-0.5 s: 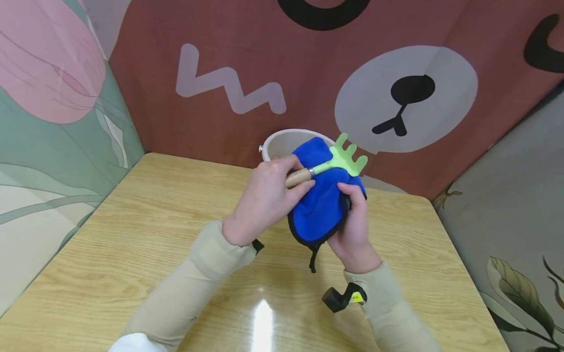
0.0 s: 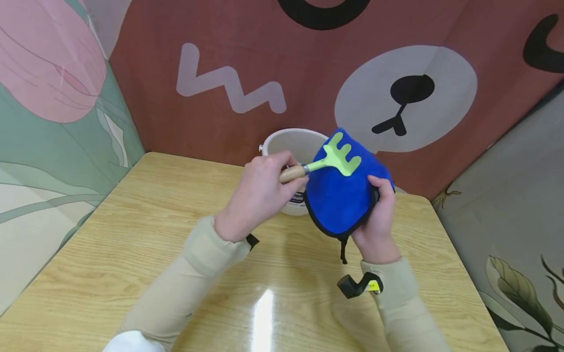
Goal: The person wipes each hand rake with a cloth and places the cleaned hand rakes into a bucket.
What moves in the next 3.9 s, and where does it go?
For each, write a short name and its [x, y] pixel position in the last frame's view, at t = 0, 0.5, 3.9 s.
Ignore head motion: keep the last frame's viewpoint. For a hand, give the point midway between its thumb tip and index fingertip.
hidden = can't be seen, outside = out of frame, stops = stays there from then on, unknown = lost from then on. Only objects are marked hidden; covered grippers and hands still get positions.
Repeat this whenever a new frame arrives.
light green hand rake with wooden handle: [323, 163] [316, 153] hidden
blue cloth with black trim: [345, 186] [370, 177] [386, 202]
left hand: [304, 177] [295, 169] [314, 166]
right hand: [374, 168] [399, 164] [403, 197]

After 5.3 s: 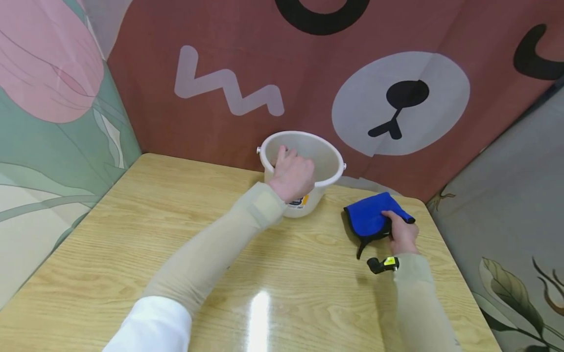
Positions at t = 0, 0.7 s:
right hand: [399, 214] [401, 230]

